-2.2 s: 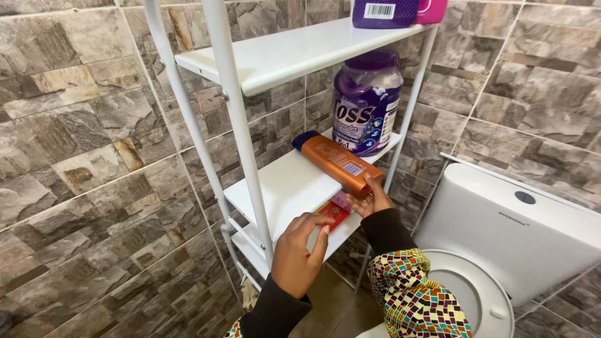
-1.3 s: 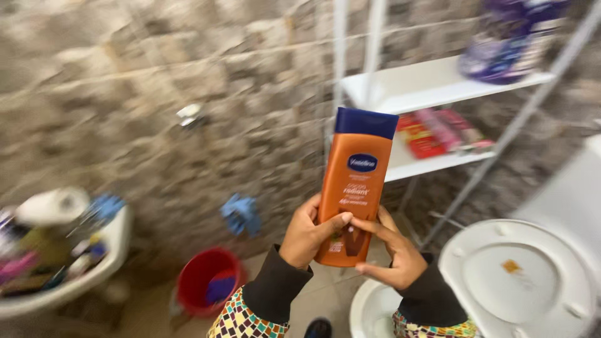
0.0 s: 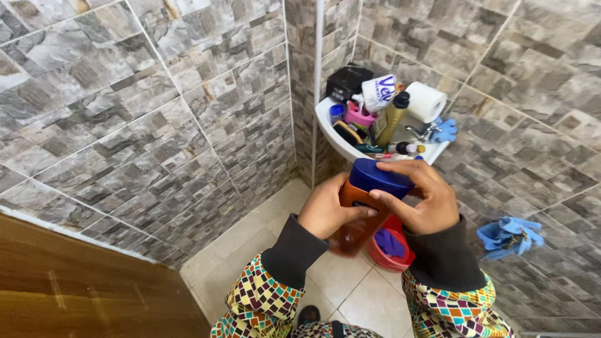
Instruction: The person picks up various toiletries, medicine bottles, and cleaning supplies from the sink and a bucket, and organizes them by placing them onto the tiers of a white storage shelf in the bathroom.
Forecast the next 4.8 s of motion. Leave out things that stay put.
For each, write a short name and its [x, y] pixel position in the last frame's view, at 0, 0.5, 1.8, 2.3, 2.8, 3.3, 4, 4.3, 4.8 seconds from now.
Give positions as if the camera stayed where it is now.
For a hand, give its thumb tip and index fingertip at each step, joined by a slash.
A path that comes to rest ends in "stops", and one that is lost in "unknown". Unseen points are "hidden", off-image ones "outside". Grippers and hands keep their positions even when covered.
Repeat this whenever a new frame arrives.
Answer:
orange Vaseline lotion bottle: [366, 205] [339, 125] [329, 84] [349, 105] [336, 116] [336, 116] hidden hidden hidden
left hand: [373, 214]/[365, 184] [336, 136]/[321, 108] [327, 76]/[318, 71] [338, 100]/[334, 97] [345, 104]/[345, 101] [358, 92]/[367, 86] [440, 164]/[461, 157] [527, 240]/[560, 238] outside
right hand: [376, 196]/[384, 166] [338, 123]/[348, 93] [323, 105]/[342, 76] [341, 123]/[354, 96] [353, 123]/[368, 101] [367, 128]/[390, 113] [446, 275]/[492, 281] outside outside

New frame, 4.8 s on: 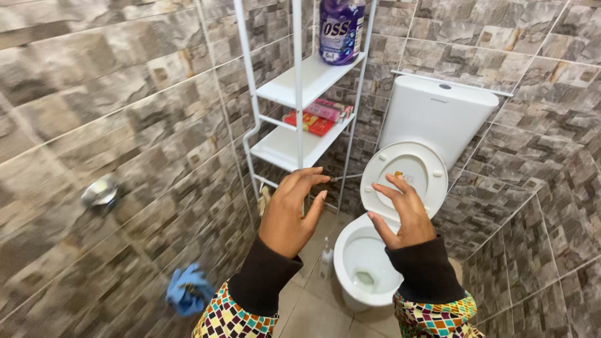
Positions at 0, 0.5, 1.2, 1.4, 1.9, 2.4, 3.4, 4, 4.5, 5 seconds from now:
purple Toss detergent jar: [341, 28] [341, 28] [341, 28] [341, 28] [341, 28] [334, 26] [369, 19] [407, 60] [361, 107] [315, 127]
left hand: [322, 196]/[324, 181] [331, 113]/[332, 102] [371, 5]/outside outside [344, 2]/outside [302, 21]/[304, 33] [345, 11]/[339, 30] [391, 59]/[375, 48] [324, 120]/[343, 111] [258, 161]/[280, 143]
right hand: [371, 215]/[376, 187] [360, 136]/[366, 115] [397, 36]/[407, 9] outside [361, 24]/[373, 4] [344, 38]/[356, 21] [376, 32]/[381, 23] [428, 77]/[411, 75] [394, 114]/[365, 113] [361, 99]/[313, 46]

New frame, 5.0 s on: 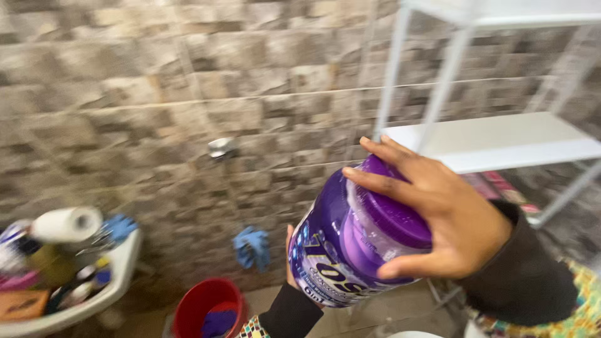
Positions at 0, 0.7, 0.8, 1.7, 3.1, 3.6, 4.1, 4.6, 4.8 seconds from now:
purple Toss detergent jar: [357, 237] [179, 275] [165, 282] outside outside outside outside outside outside
left hand: [295, 218]/[333, 214] [95, 300]/[143, 276] [72, 314]/[122, 289] outside outside outside outside outside outside
right hand: [391, 276]/[363, 162] [183, 236]/[171, 199] [174, 235]/[160, 204] outside outside outside outside outside outside

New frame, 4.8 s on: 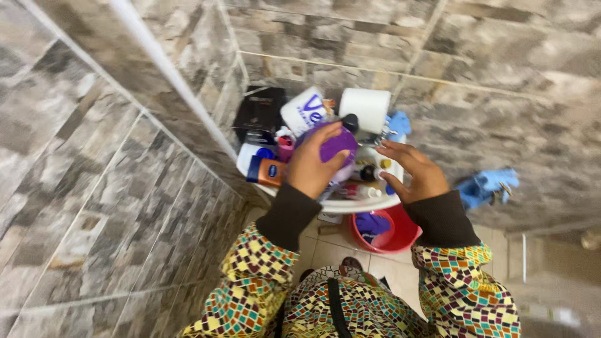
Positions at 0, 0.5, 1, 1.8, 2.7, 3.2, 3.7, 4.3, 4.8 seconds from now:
left hand: [344, 156]/[336, 127] [530, 284]/[534, 275] outside outside outside outside outside outside outside
right hand: [383, 178]/[381, 149] [525, 286]/[549, 265] outside outside outside outside outside outside outside

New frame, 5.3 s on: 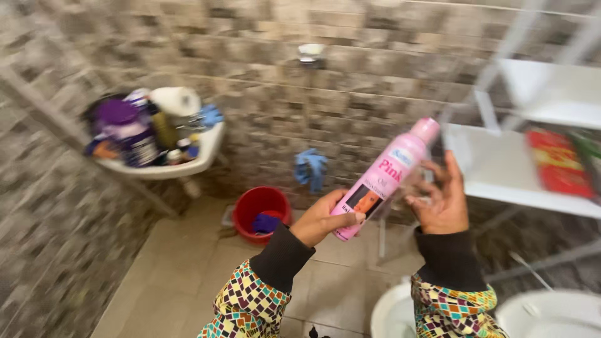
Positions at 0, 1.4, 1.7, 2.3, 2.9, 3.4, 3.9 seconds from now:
pink oil moisturizer bottle: [385, 178] [167, 119] [166, 117] [197, 126] stops
left hand: [359, 214]/[362, 197] [150, 168]/[162, 169] [175, 155]/[181, 153] [188, 143]/[192, 141] [195, 135]/[209, 134] [211, 201]/[235, 203] [334, 291]/[357, 293]
right hand: [414, 191]/[442, 156] [186, 114]/[196, 116] [179, 115]/[190, 114] [207, 130]/[218, 130] [208, 148]/[218, 141] [237, 240]/[255, 236] [358, 330]/[381, 329]

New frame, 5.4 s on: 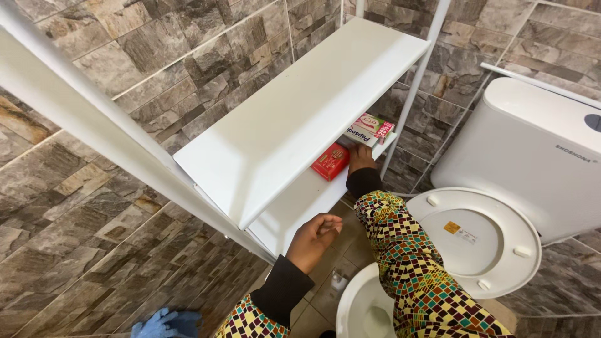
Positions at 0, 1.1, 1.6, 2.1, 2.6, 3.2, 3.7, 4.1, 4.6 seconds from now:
slim gray tube: [348, 144] [347, 287] outside outside outside outside outside outside outside
left hand: [337, 231]/[340, 222] [327, 286]/[326, 263] outside outside outside unknown
right hand: [352, 162]/[349, 144] [395, 295]/[379, 280] outside outside outside outside outside outside outside

